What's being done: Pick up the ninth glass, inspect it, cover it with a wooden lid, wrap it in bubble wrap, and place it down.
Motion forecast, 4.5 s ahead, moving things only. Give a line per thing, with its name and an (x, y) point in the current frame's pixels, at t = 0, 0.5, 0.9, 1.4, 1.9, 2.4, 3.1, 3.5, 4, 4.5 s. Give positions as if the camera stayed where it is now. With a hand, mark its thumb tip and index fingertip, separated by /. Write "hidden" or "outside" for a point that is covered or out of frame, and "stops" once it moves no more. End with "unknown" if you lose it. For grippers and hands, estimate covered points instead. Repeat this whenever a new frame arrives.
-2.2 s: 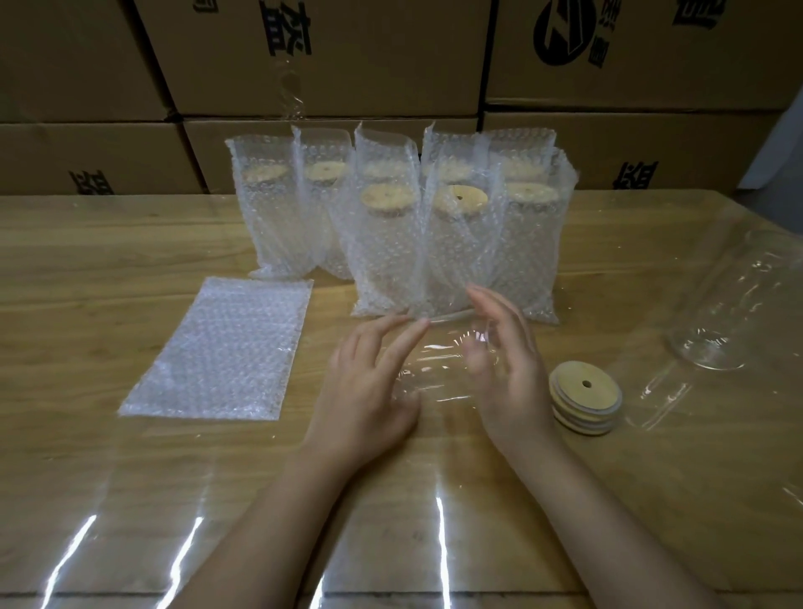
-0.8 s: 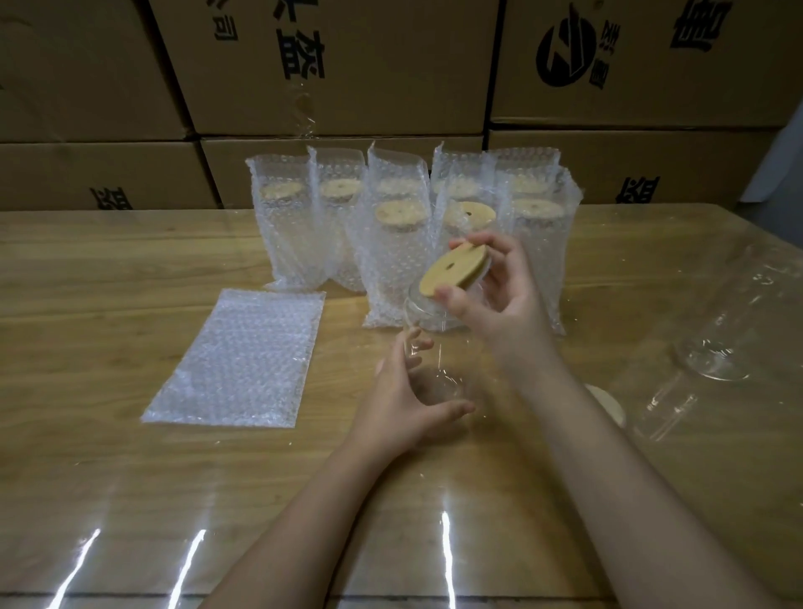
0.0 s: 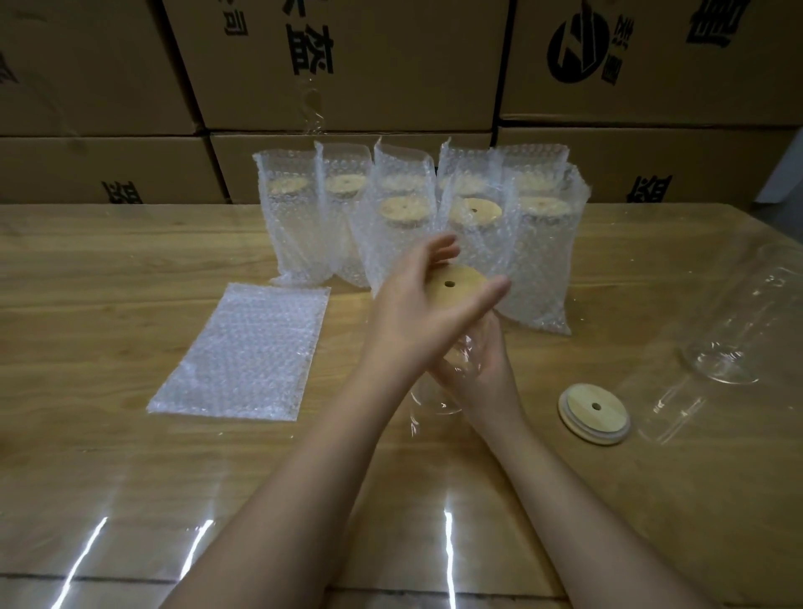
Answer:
clear drinking glass: (444, 358) (447, 360) (444, 348) (440, 348) (438, 348) (397, 323) stops
round wooden lid: (453, 286) (467, 292) (450, 288) (451, 289) (451, 289) (430, 261) stops
bubble wrap bag: (248, 352) (248, 352) (248, 352) (225, 343) (217, 340) (235, 238) (242, 106) hidden (240, 156) (195, 176)
left hand: (510, 284)/(465, 236) (497, 294)/(494, 265) (347, 307)/(325, 306) (292, 325)/(287, 330) (285, 314)/(277, 325) (255, 241)/(272, 259) (340, 216)/(348, 198) (205, 127)/(213, 136) (301, 232)/(305, 218) (346, 243)/(304, 266)
right hand: (418, 353)/(454, 297) (415, 356)/(453, 295) (419, 361)/(454, 301) (437, 337)/(456, 301) (444, 335)/(457, 302) (471, 235)/(491, 169) (436, 195)/(419, 237) (396, 240)/(376, 254) (381, 214)/(365, 172) (356, 241)/(338, 194)

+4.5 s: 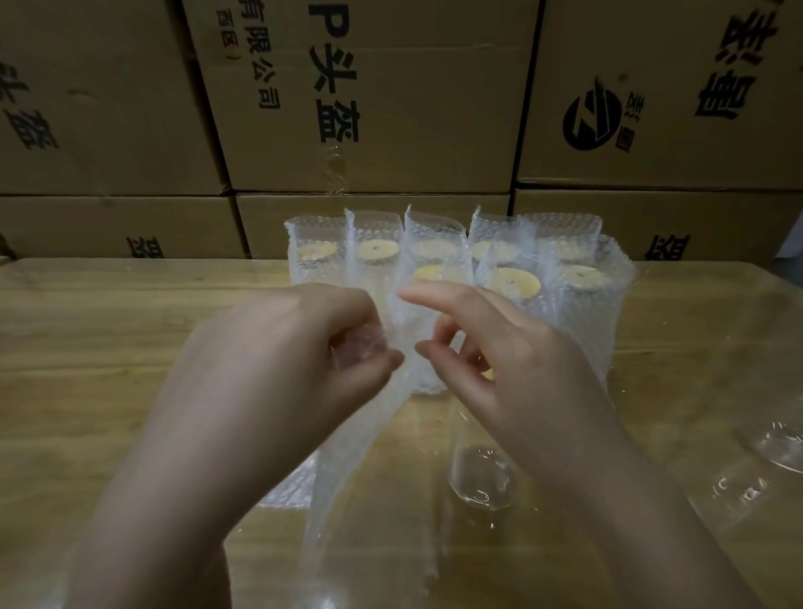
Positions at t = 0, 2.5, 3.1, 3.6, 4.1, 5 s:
clear drinking glass: (483, 458) (483, 458) (483, 458) (514, 420) (554, 246) (555, 352)
round wooden lid: (507, 369) (507, 369) (507, 369) (536, 350) (695, 217) (560, 249)
bubble wrap bag: (370, 414) (440, 422) (389, 375) (403, 390) (422, 397) hidden
left hand: (414, 348)/(366, 372) (420, 296)/(406, 309) (344, 299)/(324, 298) (379, 305)/(362, 297) (388, 305)/(378, 317) (443, 300)/(435, 307)
right hand: (416, 338)/(397, 288) (423, 370)/(395, 350) (493, 351)/(495, 371) (505, 413)/(528, 347) (655, 233)/(640, 208) (503, 335)/(551, 240)

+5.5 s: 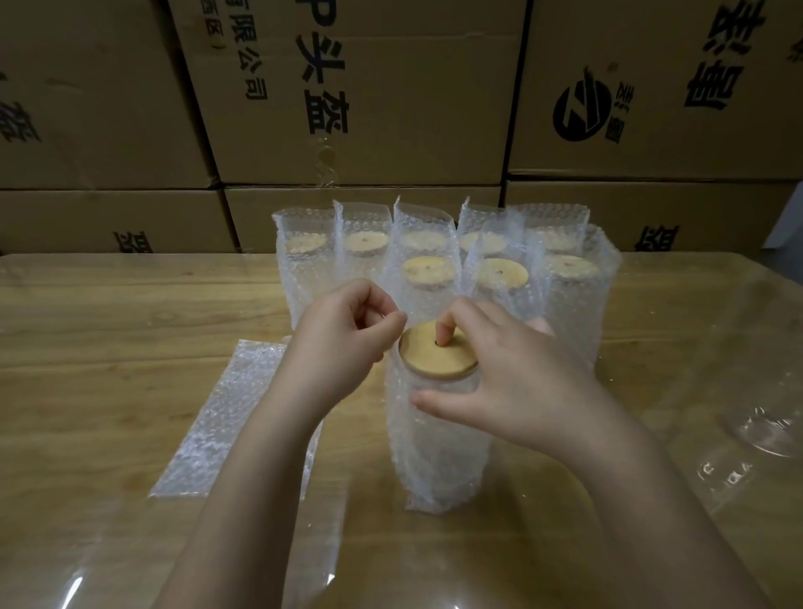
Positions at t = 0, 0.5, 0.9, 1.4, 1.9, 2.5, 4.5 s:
clear drinking glass: (439, 424) (446, 432) (453, 437) (441, 428) (432, 405) (419, 408) (412, 330)
round wooden lid: (438, 348) (451, 360) (470, 381) (443, 362) (433, 338) (413, 344) (404, 319)
bubble wrap bag: (439, 429) (447, 432) (446, 399) (441, 412) (430, 390) (421, 390) (452, 331)
left hand: (402, 314)/(396, 321) (417, 378)/(425, 318) (382, 317)/(388, 276) (441, 374)/(436, 354) (384, 324)/(383, 325) (353, 319)/(354, 324) (422, 399)/(418, 275)
right hand: (403, 395)/(440, 349) (455, 325)/(460, 318) (494, 285)/(495, 306) (527, 315)/(476, 321) (516, 292)/(501, 298) (510, 299)/(491, 308) (428, 395)/(407, 283)

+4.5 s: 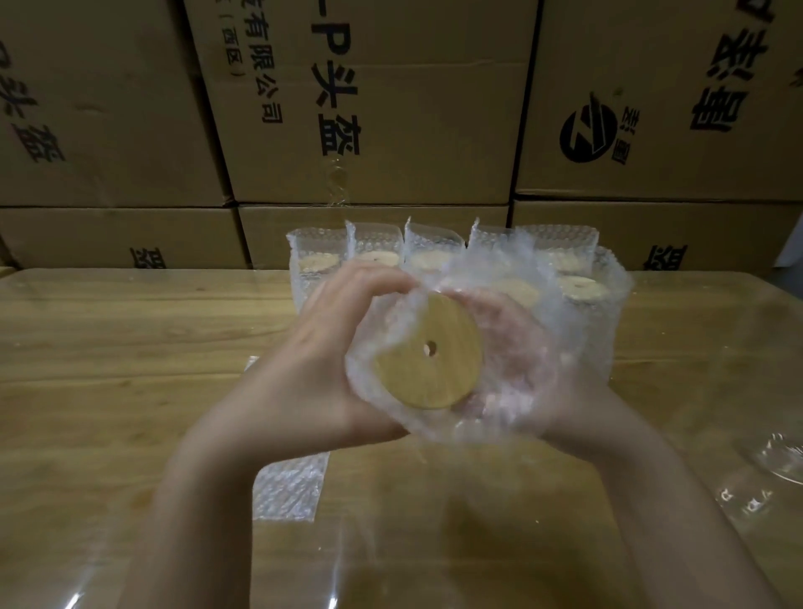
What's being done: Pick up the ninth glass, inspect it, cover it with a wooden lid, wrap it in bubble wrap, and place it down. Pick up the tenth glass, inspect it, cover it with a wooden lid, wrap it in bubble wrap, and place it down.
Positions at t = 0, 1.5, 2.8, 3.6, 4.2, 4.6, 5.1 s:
clear drinking glass: (433, 358) (295, 344) (375, 341) (382, 352) stops
clear drinking glass: (785, 446) (785, 446) (785, 446) (785, 446) outside (765, 399) (441, 410)
round wooden lid: (429, 350) (280, 289) (377, 288) stops
bubble wrap bag: (470, 358) (296, 325) (375, 330) (381, 343) stops
left hand: (439, 425)/(434, 301) (332, 322)/(264, 282) (386, 372)/(358, 342) (384, 434)/(396, 435) (379, 436)/(391, 437) (389, 440)/(401, 445) (369, 394)/(421, 405)
right hand: (445, 420)/(424, 308) (406, 413)/(398, 418) (412, 416)/(398, 428) (410, 439)/(402, 447) outside (771, 380)/(766, 382) (512, 411)/(511, 408)

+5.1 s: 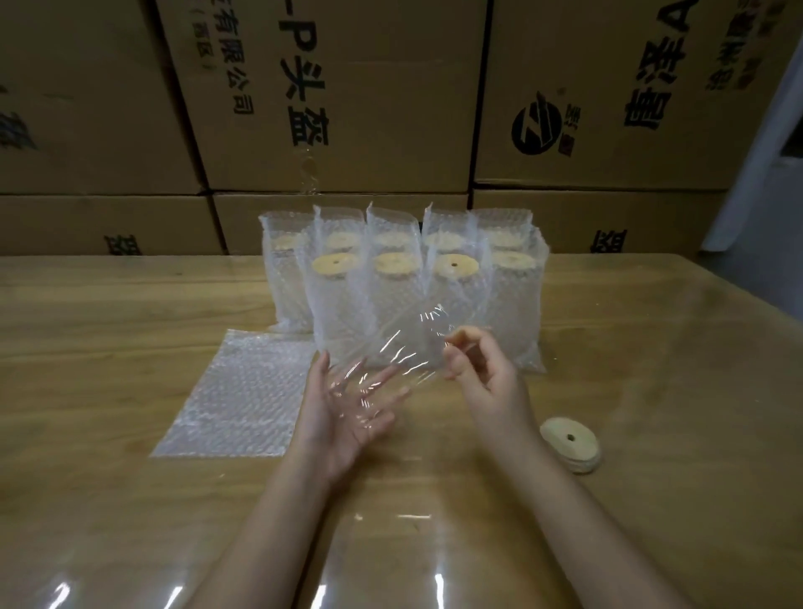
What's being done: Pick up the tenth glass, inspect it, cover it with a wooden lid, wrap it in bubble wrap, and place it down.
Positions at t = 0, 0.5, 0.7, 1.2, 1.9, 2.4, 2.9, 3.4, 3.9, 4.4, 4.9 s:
clear drinking glass: (393, 359) (399, 376) (403, 388) (408, 395) (411, 396) (403, 395) (375, 408) (412, 405) (412, 380) (446, 384) (387, 393)
left hand: (332, 348)/(377, 358) (362, 360)/(343, 341) (375, 369)/(360, 344) (362, 364)/(369, 353) (378, 374)/(371, 347) (367, 381)/(362, 348) (326, 359)/(349, 358) (391, 393)/(384, 362) (357, 373)/(385, 368) (459, 430)/(448, 360) (388, 362)/(384, 349)
right hand: (444, 351)/(442, 348) (435, 393)/(456, 350) (446, 384)/(462, 342) (465, 367)/(453, 341) (467, 374)/(455, 346) (447, 370)/(436, 364) (401, 453)/(387, 400) (470, 367)/(445, 371) (411, 397)/(455, 341) (463, 383)/(474, 344) (389, 417)/(403, 364)

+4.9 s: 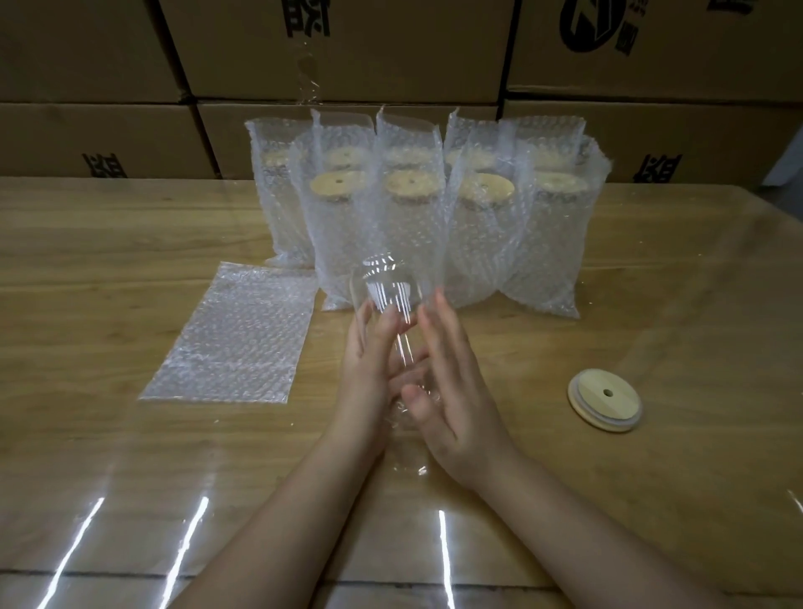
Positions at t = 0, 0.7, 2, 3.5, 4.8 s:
clear drinking glass: (399, 339) (452, 365) (448, 399) (461, 351) (451, 354)
left hand: (401, 303)/(396, 288) (453, 332)/(444, 306) (461, 353)/(492, 374) (494, 397)/(437, 293) (453, 378)/(462, 310)
right hand: (401, 368)/(419, 305) (484, 321)/(478, 281) (494, 310)/(469, 293) (479, 323)/(455, 318) (479, 326)/(459, 294)

